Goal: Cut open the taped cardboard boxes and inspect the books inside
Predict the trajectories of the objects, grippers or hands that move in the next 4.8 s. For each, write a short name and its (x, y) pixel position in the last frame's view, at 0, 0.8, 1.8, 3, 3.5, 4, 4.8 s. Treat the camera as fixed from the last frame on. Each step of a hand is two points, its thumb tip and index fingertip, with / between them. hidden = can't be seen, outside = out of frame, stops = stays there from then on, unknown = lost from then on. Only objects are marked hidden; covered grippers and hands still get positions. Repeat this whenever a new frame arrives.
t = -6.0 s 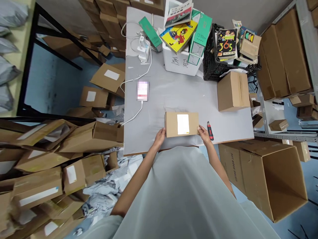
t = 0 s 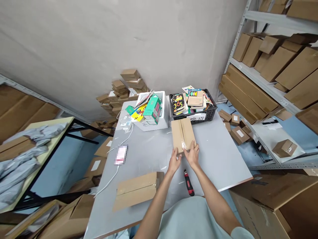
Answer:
small taped cardboard box with white label: (138, 190) (143, 190) (148, 193) (149, 192) (153, 190) stops
red and black utility knife: (189, 183) (188, 179) (141, 199) (133, 201) (163, 183) (172, 186) (153, 190)
left hand: (181, 154)/(178, 147) (132, 197)/(124, 186) (140, 205)/(141, 188) (137, 206)/(140, 188) (140, 203)/(140, 188) stops
right hand: (184, 148)/(193, 140) (188, 185)/(191, 179) (136, 204)/(148, 195) (136, 200)/(140, 199) (165, 184)/(168, 184) (172, 188)/(176, 183) (155, 192)/(159, 189)

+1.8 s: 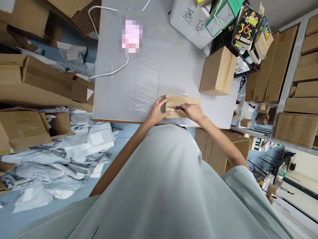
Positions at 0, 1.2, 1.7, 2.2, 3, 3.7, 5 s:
small taped cardboard box with white label: (180, 107) (182, 107) (181, 106) (181, 106) (183, 107) (187, 108) (195, 103)
red and black utility knife: (179, 108) (174, 106) (198, 107) (203, 112) (188, 107) (216, 116) (195, 112)
left hand: (173, 112)/(170, 99) (173, 112)/(168, 98) (172, 110)/(166, 98) (174, 111)/(166, 98) (174, 111)/(168, 99) (178, 112)/(180, 96) (183, 107)/(183, 92)
right hand: (177, 110)/(181, 108) (178, 107)/(176, 108) (202, 109)/(199, 110) (205, 114)/(204, 112) (191, 109)/(190, 109) (216, 116)/(215, 116) (196, 114)/(194, 106)

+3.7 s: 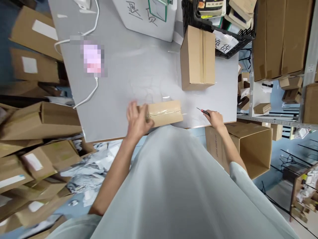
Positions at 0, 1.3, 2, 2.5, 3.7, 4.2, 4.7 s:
small taped cardboard box with white label: (164, 114) (170, 106) (167, 105) (168, 107) (171, 105) (162, 111) (161, 111)
red and black utility knife: (206, 113) (168, 118) (163, 119) (163, 120) (197, 121) (182, 114) (183, 114)
left hand: (155, 121)/(150, 104) (157, 114)/(152, 98) (150, 105)/(152, 101) (151, 105)/(153, 101) (184, 120)/(186, 101) (175, 123)/(179, 109) (176, 124)/(179, 109)
right hand: (204, 114)/(205, 113) (167, 121)/(166, 111) (162, 122)/(161, 112) (162, 123)/(162, 116) (196, 124)/(196, 114) (182, 117)/(182, 107) (182, 116)/(183, 107)

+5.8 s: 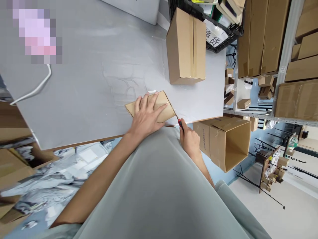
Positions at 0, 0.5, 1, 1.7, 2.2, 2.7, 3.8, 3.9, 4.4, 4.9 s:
small taped cardboard box with white label: (151, 108) (155, 105) (148, 107) (147, 108) (148, 108) (152, 108) (154, 102) (152, 101) stops
red and black utility knife: (181, 125) (195, 121) (168, 117) (136, 113) (154, 106) (196, 100) (171, 122) (165, 122) (149, 117) (143, 116)
left hand: (168, 123)/(169, 105) (171, 118)/(169, 87) (139, 126)/(115, 95) (138, 125)/(121, 97) (140, 123)/(119, 97) (144, 121)/(123, 97) (151, 124)/(129, 92) (141, 113)/(128, 92) (131, 103)/(133, 98) (131, 101)/(134, 96)
right hand: (182, 129)/(181, 119) (194, 124)/(197, 115) (167, 119)/(165, 112) (144, 112)/(141, 112) (156, 108)/(157, 107) (199, 101)/(197, 102) (169, 123)/(167, 116) (163, 124)/(161, 115) (150, 121)/(148, 111) (143, 123)/(146, 112)

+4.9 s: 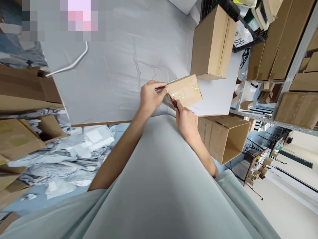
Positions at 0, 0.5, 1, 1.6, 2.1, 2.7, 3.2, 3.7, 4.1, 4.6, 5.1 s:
small taped cardboard box with white label: (183, 93) (185, 98) (187, 93) (184, 90) (184, 92) (183, 92) (184, 92) (185, 90) (174, 96) (161, 97) (165, 89)
red and black utility knife: (175, 104) (182, 120) (205, 115) (202, 95) (202, 96) (200, 96) (203, 105) (206, 102) (200, 104) (198, 108) (198, 108)
left hand: (168, 89)/(169, 85) (170, 92)/(172, 89) (190, 96)/(194, 86) (202, 106)/(201, 86) (197, 103)/(200, 89) (196, 104)/(199, 90) (195, 104)/(198, 91) (194, 104)/(195, 85) (178, 113)/(170, 86) (154, 113)/(135, 95) (154, 99)/(143, 86)
right hand: (177, 110)/(177, 101) (183, 122)/(182, 115) (206, 118)/(206, 110) (204, 98)/(203, 89) (204, 100)/(203, 93) (203, 101)/(202, 91) (205, 109)/(204, 101) (206, 105)/(206, 99) (199, 108)/(201, 104) (182, 94)/(178, 91) (184, 99)/(184, 98)

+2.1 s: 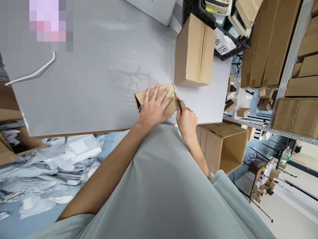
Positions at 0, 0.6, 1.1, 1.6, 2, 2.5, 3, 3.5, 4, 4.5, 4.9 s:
small taped cardboard box with white label: (157, 100) (157, 101) (160, 100) (161, 98) (150, 105) (136, 106) (134, 97) (124, 100) (125, 105) (128, 93) (128, 98)
red and black utility knife: (179, 104) (179, 105) (184, 114) (191, 110) (189, 112) (185, 116) stops
left hand: (174, 112)/(176, 96) (173, 113)/(175, 98) (173, 113)/(175, 98) (172, 113)/(171, 92) (152, 123)/(140, 95) (125, 124)/(102, 104) (122, 108)/(110, 94) (102, 99)/(101, 101) (105, 114)/(103, 104) (112, 111)/(127, 100) (104, 113)/(100, 88)
right hand: (180, 109)/(181, 100) (179, 109)/(179, 98) (184, 118)/(184, 109) (189, 113)/(190, 107) (186, 116)/(190, 113) (160, 103)/(157, 99) (159, 108)/(161, 107) (153, 113)/(158, 119) (147, 112)/(158, 98) (147, 101)/(159, 85) (165, 107)/(170, 98)

